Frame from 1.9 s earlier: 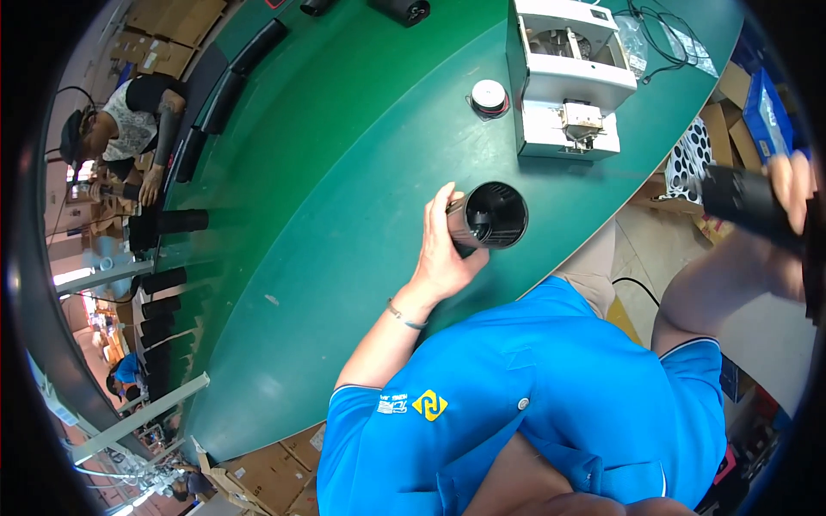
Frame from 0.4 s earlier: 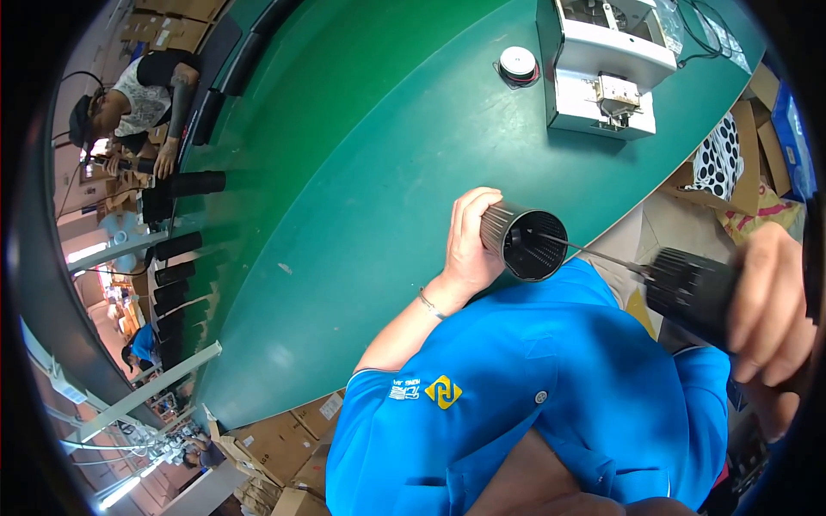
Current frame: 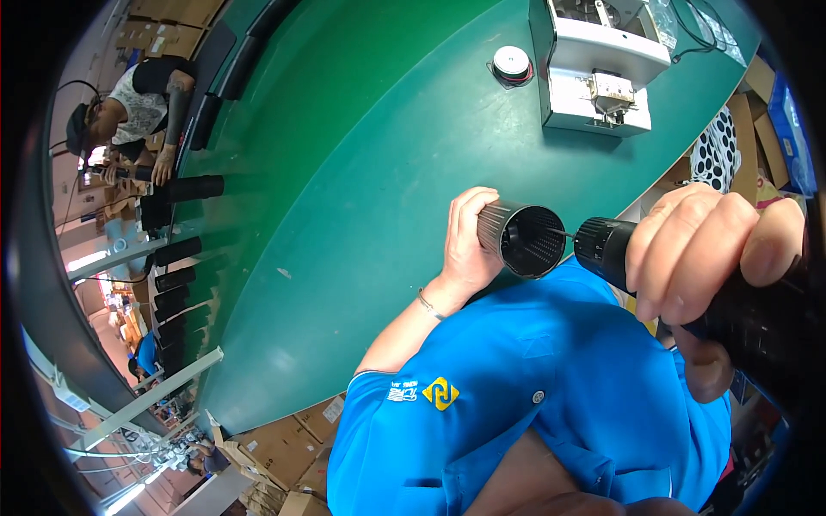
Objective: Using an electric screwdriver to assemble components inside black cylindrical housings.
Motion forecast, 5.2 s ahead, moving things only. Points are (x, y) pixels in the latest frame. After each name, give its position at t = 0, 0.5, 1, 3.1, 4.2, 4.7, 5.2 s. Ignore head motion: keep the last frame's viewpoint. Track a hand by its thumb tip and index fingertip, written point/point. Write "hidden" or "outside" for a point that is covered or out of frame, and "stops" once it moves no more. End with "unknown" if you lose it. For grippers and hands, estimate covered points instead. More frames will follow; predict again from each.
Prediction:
black electric screwdriver: (703, 286) (741, 287) (731, 177) hidden hidden (765, 116) (746, 290)
black cylindrical housing: (526, 234) (525, 226) (297, 47) stops
black cylindrical housing: (196, 188) (196, 188) (196, 188) (516, 228) (499, 199) (512, 231) (527, 244)
right hand: (663, 393)/(767, 257) (724, 388)/(797, 258) unknown

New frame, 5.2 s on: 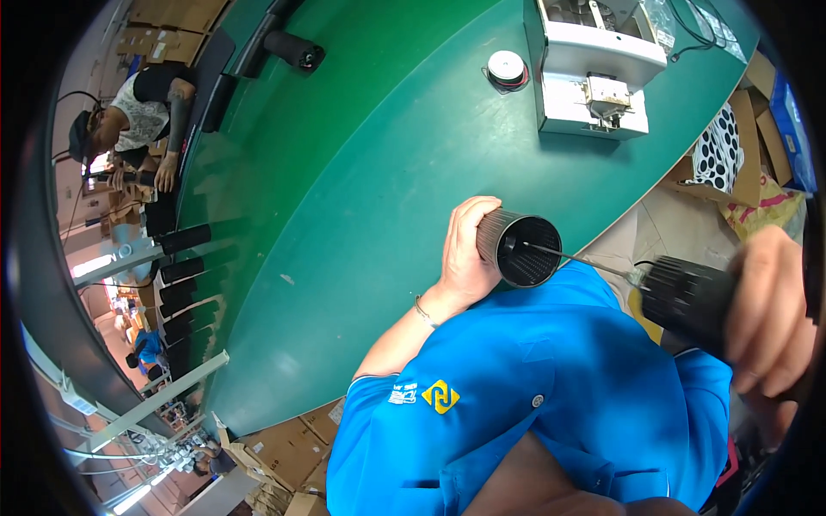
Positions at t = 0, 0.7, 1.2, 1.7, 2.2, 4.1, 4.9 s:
black electric screwdriver: (729, 313) (705, 325) hidden (762, 119) (726, 348) (686, 344) hidden
black cylindrical housing: (520, 248) (522, 247) (500, 183) (504, 229) (513, 252) hidden (499, 203)
left hand: (511, 241)/(497, 202) (515, 242)/(501, 200) (501, 217)/(472, 160) (502, 240)/(487, 194) (502, 243)/(488, 207) unknown

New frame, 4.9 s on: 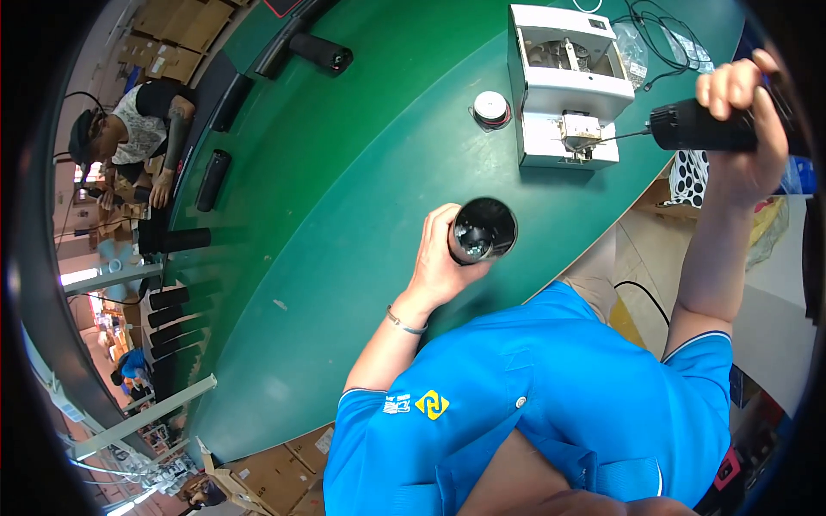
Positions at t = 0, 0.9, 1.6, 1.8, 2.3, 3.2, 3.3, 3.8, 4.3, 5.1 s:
black electric screwdriver: (723, 126) hidden (637, 313) (637, 322) (749, 245) (579, 196) (583, 193) (568, 190) (699, 203) (706, 122)
black cylindrical housing: (483, 231) (497, 274) (500, 278) (497, 275) (374, 173) (294, 63) stops
black cylindrical housing: (185, 240) (185, 240) (185, 240) (185, 240) (185, 240) (185, 240) (185, 240) (182, 233) (397, 211) (483, 247)
left hand: (480, 259)/(462, 205) (486, 267)/(472, 236) (486, 267)/(472, 236) (487, 266)/(471, 235) (383, 190)/(370, 179) (211, 220)/(203, 241) (207, 218)/(199, 237) (195, 216)/(188, 227) (428, 240)/(403, 199) (482, 250)/(465, 212)

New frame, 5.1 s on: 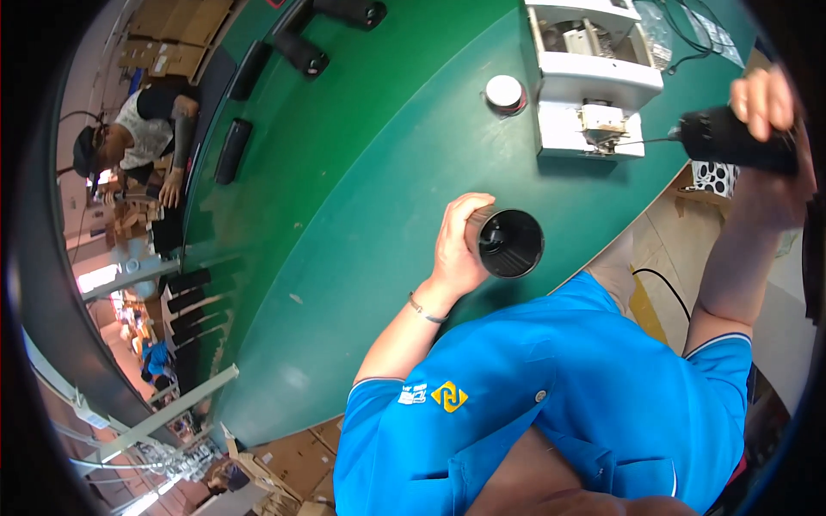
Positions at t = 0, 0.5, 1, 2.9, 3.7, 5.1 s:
black electric screwdriver: (746, 139) (744, 314) (679, 324) (710, 371) (674, 398) (761, 344)
black cylindrical housing: (505, 241) (514, 266) (515, 262) (510, 285) (517, 278) (523, 274)
left hand: (503, 241)/(486, 203) (503, 254)/(488, 221) (506, 253)/(492, 219) (499, 271)/(483, 241) (510, 266)/(495, 232) (514, 263)/(497, 231)

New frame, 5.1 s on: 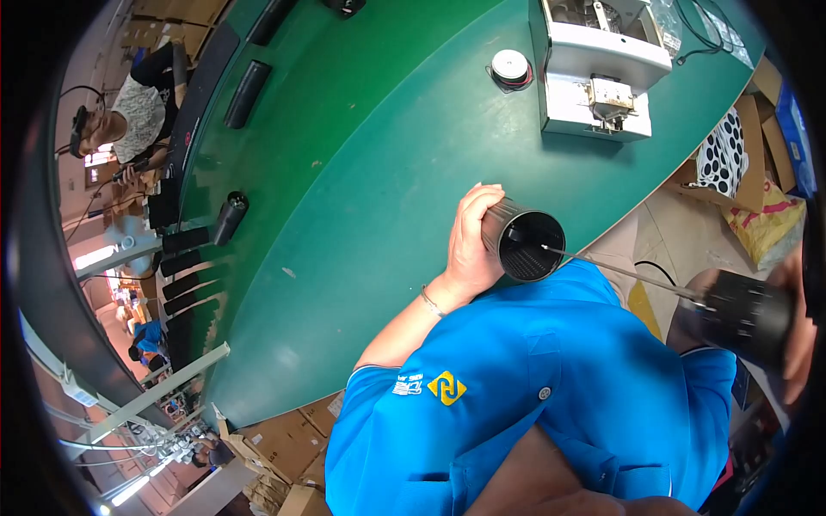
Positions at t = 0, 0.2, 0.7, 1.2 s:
black electric screwdriver: (764, 325) (711, 315) (699, 311) (800, 207)
black cylindrical housing: (524, 240) (523, 243) (525, 244) (509, 201)
left hand: (515, 232)/(499, 196) (512, 233)/(498, 198) (512, 232)/(498, 196) (508, 225)/(480, 171)

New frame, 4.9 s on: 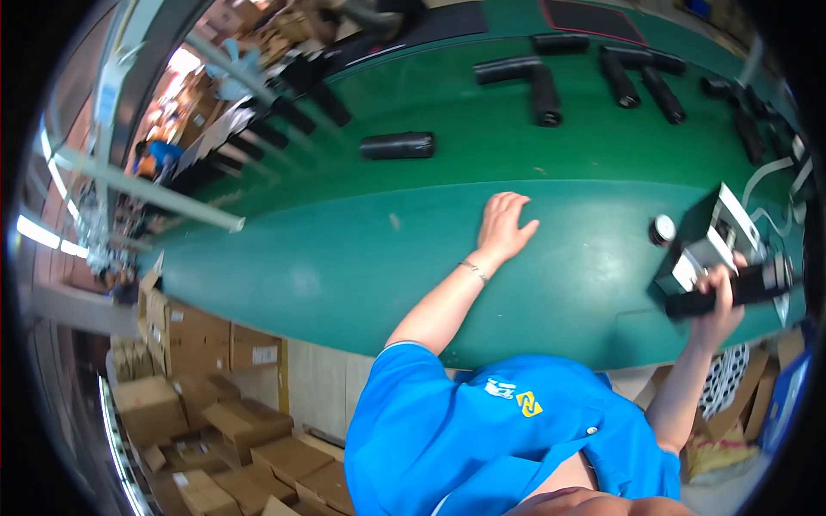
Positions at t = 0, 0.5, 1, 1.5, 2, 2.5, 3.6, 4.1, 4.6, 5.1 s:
black electric screwdriver: (731, 289) (716, 252) (701, 253) (704, 270) (705, 300) stops
left hand: (532, 222)/(525, 200) (528, 221)/(525, 208) (529, 223)/(523, 204) (615, 304)/(616, 240) (654, 340)/(677, 318) (568, 387)/(563, 383) (509, 422)/(510, 422) (503, 429)/(515, 426) (501, 423)/(511, 424) (510, 425)/(513, 429)
right hand: (719, 274)/(732, 253) (701, 249)/(720, 236) (685, 245)/(734, 242) (702, 278)/(735, 266) (728, 347)/(709, 282) (642, 391)/(606, 332) (547, 470)/(522, 384) (552, 465)/(516, 386) (555, 465)/(519, 388) (552, 465)/(524, 382)

